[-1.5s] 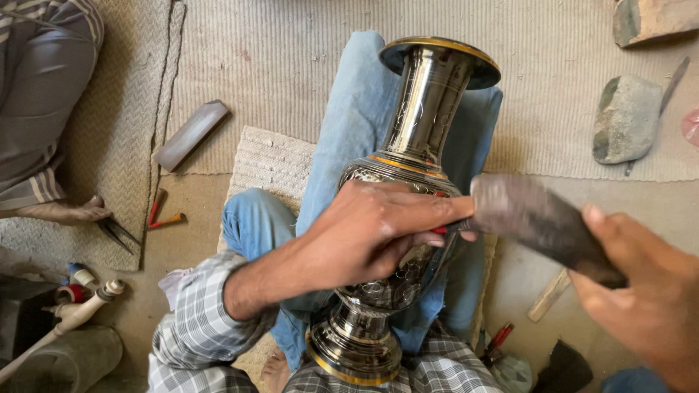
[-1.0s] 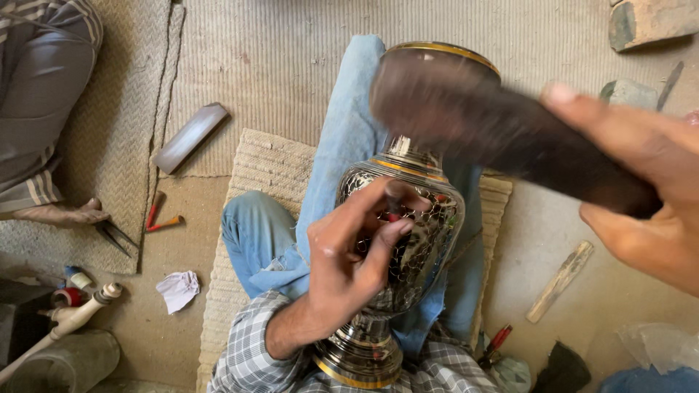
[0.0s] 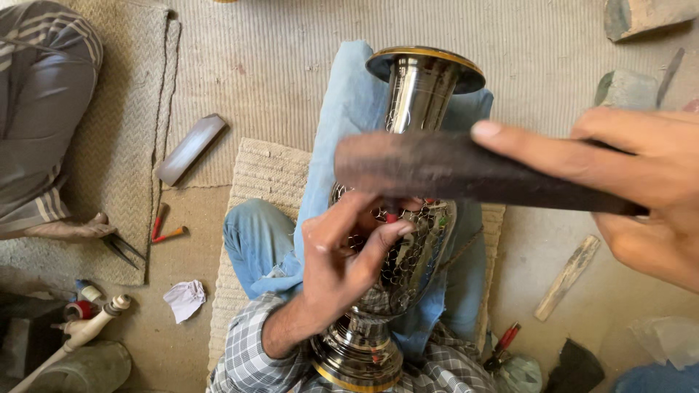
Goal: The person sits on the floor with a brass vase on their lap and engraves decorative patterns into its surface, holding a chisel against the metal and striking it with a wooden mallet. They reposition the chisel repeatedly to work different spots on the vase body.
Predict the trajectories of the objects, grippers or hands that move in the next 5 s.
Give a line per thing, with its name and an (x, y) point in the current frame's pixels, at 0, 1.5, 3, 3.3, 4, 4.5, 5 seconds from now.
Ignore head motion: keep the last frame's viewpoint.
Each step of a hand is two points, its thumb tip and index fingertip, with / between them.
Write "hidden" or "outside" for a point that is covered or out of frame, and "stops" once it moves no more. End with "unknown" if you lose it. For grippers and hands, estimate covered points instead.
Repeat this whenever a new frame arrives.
dark wooden mallet: (486, 171) (498, 192) (517, 208) (539, 234) (533, 272) (607, 278) (505, 200)
metal chisel with red band: (391, 214) (400, 215) (422, 219) (445, 222) (462, 242) (455, 246) (411, 217)
left hand: (402, 227)/(397, 189) (407, 222)/(421, 178) (421, 236)/(448, 191) (426, 238)/(472, 207) (435, 246)/(494, 237) (422, 236)/(486, 236) (401, 229)/(428, 183)
right hand: (592, 187)/(501, 128) (567, 235)/(542, 159) (576, 249)/(556, 193) (542, 279)/(579, 216) (517, 295)/(567, 277) (532, 275)/(583, 258) (564, 243)/(558, 173)

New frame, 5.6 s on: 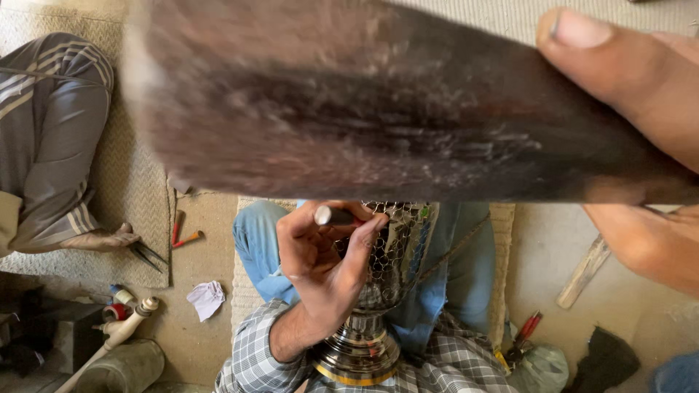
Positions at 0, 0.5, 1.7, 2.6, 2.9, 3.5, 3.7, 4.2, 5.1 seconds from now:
dark wooden mallet: (421, 109) (494, 147) (553, 255) (548, 288) (602, 251) (649, 178) (564, 118) (491, 162) (537, 142)
metal chisel with red band: (343, 218) (386, 204) (454, 200) (453, 256) (458, 228) (413, 199) (393, 201) (365, 202) (412, 201)
left hand: (366, 227)/(330, 210) (390, 215)/(391, 188) (429, 219)/(479, 185) (431, 263)/(488, 263) (414, 225)/(485, 213) (400, 211)/(425, 172) (388, 211)/(393, 168) (380, 210)/(355, 178) (405, 214)/(419, 172)
right hand: (579, 164)/(480, 130) (599, 197)/(537, 114) (499, 278)/(539, 256) (514, 283)/(548, 280) (533, 274)/(623, 241) (574, 224)/(576, 212) (600, 206)/(603, 136) (602, 186)/(546, 142) (612, 203)/(612, 133)

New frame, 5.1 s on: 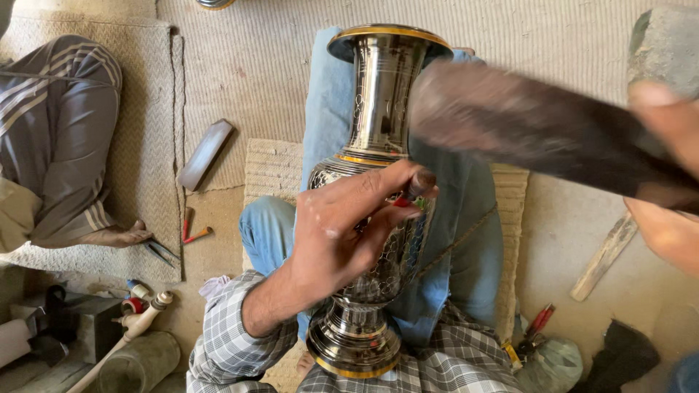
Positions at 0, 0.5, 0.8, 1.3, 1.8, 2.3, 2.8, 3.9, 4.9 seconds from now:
dark wooden mallet: (546, 129) (551, 184) (560, 216) (538, 251) (524, 261) (529, 255) (530, 252) (476, 167) (507, 152)
metal chisel with red band: (411, 193) (443, 202) (451, 220) (459, 234) (454, 236) (455, 234) (451, 226) (350, 203) (409, 189)
left hand: (405, 206)/(417, 163) (411, 214)/(459, 179) (410, 224)/(477, 203) (422, 234)/(493, 225) (432, 241)/(492, 227) (422, 237)/(488, 225) (417, 222)/(471, 215) (372, 202)/(326, 190) (402, 195)/(413, 163)
right hand: (626, 191)/(625, 116) (560, 240)/(603, 160) (539, 256)/(559, 222) (502, 281)/(551, 241) (512, 278)/(556, 262) (527, 279)/(567, 262) (515, 281)/(565, 255) (551, 202)/(564, 148) (580, 194)/(570, 126)

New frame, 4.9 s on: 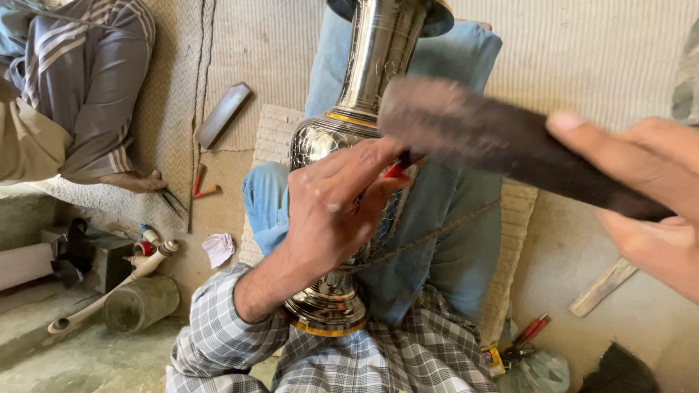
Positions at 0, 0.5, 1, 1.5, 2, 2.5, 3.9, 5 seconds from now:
dark wooden mallet: (519, 145) (594, 142) (528, 203) (545, 205) (586, 118) (488, 168) (572, 159) (555, 210)
metal chisel with red band: (400, 165) (432, 171) (443, 191) (422, 164) (382, 159) (335, 202) (423, 181) (410, 172)
left hand: (394, 171)/(404, 135) (405, 184)/(454, 144) (423, 203)/(469, 175) (411, 176)/(447, 141) (385, 170)/(386, 131) (363, 189)/(336, 167) (402, 191)/(439, 154) (404, 179)/(429, 149)
right hand: (591, 200)/(589, 122) (547, 226)/(612, 145) (517, 249)/(545, 221) (505, 253)/(549, 209) (585, 213)/(582, 149) (625, 194)/(545, 130) (537, 233)/(591, 167) (501, 265)/(564, 211)

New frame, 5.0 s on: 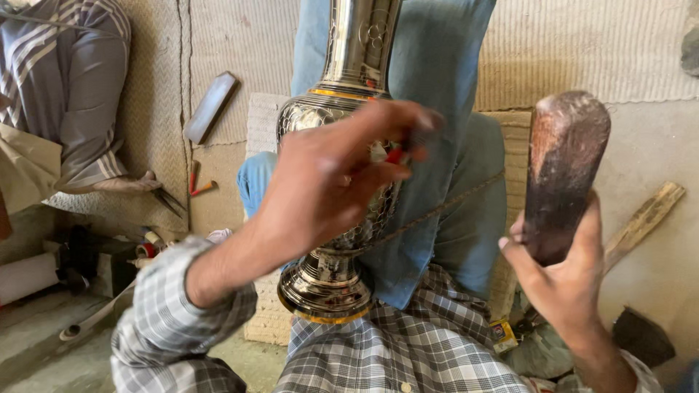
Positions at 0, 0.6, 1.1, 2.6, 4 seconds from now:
dark wooden mallet: (561, 177) (554, 87) (482, 152) (625, 172) (632, 199)
metal chisel with red band: (406, 147) (377, 153) (326, 194) (432, 176) (414, 159)
left hand: (400, 156)/(424, 121) (375, 164)/(375, 132) (356, 181)/(325, 173) (408, 191)/(451, 152) (391, 169)/(430, 126)
right hand: (508, 238)/(571, 177) (598, 176)/(588, 105) (629, 175)/(545, 119) (531, 228)/(582, 190) (548, 218)/(600, 197)

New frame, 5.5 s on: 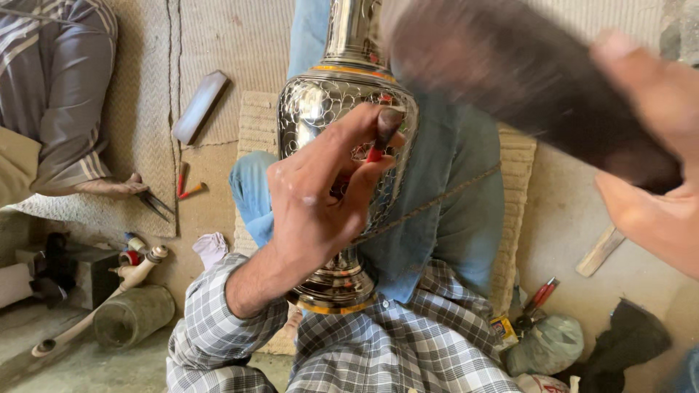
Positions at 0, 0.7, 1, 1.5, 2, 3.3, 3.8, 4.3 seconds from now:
dark wooden mallet: (535, 90) (554, 190) (550, 236) (538, 219) (619, 133) (543, 161) (585, 212) (515, 255)
metal chisel with red band: (382, 138) (442, 175) (444, 204) (418, 139) (422, 153) (418, 162) (439, 200) (442, 229)
left hand: (379, 153)/(378, 115) (418, 195)/(474, 152) (424, 220)/(489, 198) (401, 172)/(432, 113) (386, 169)/(436, 123) (387, 175)/(433, 129) (417, 212)/(474, 185) (417, 240)/(488, 236)
right hand: (607, 160)/(589, 77) (511, 245)/(551, 198) (481, 254)/(517, 240) (491, 244)/(545, 207) (541, 208)/(584, 152) (575, 218)/(591, 151) (497, 257)/(563, 219) (490, 260)/(525, 245)

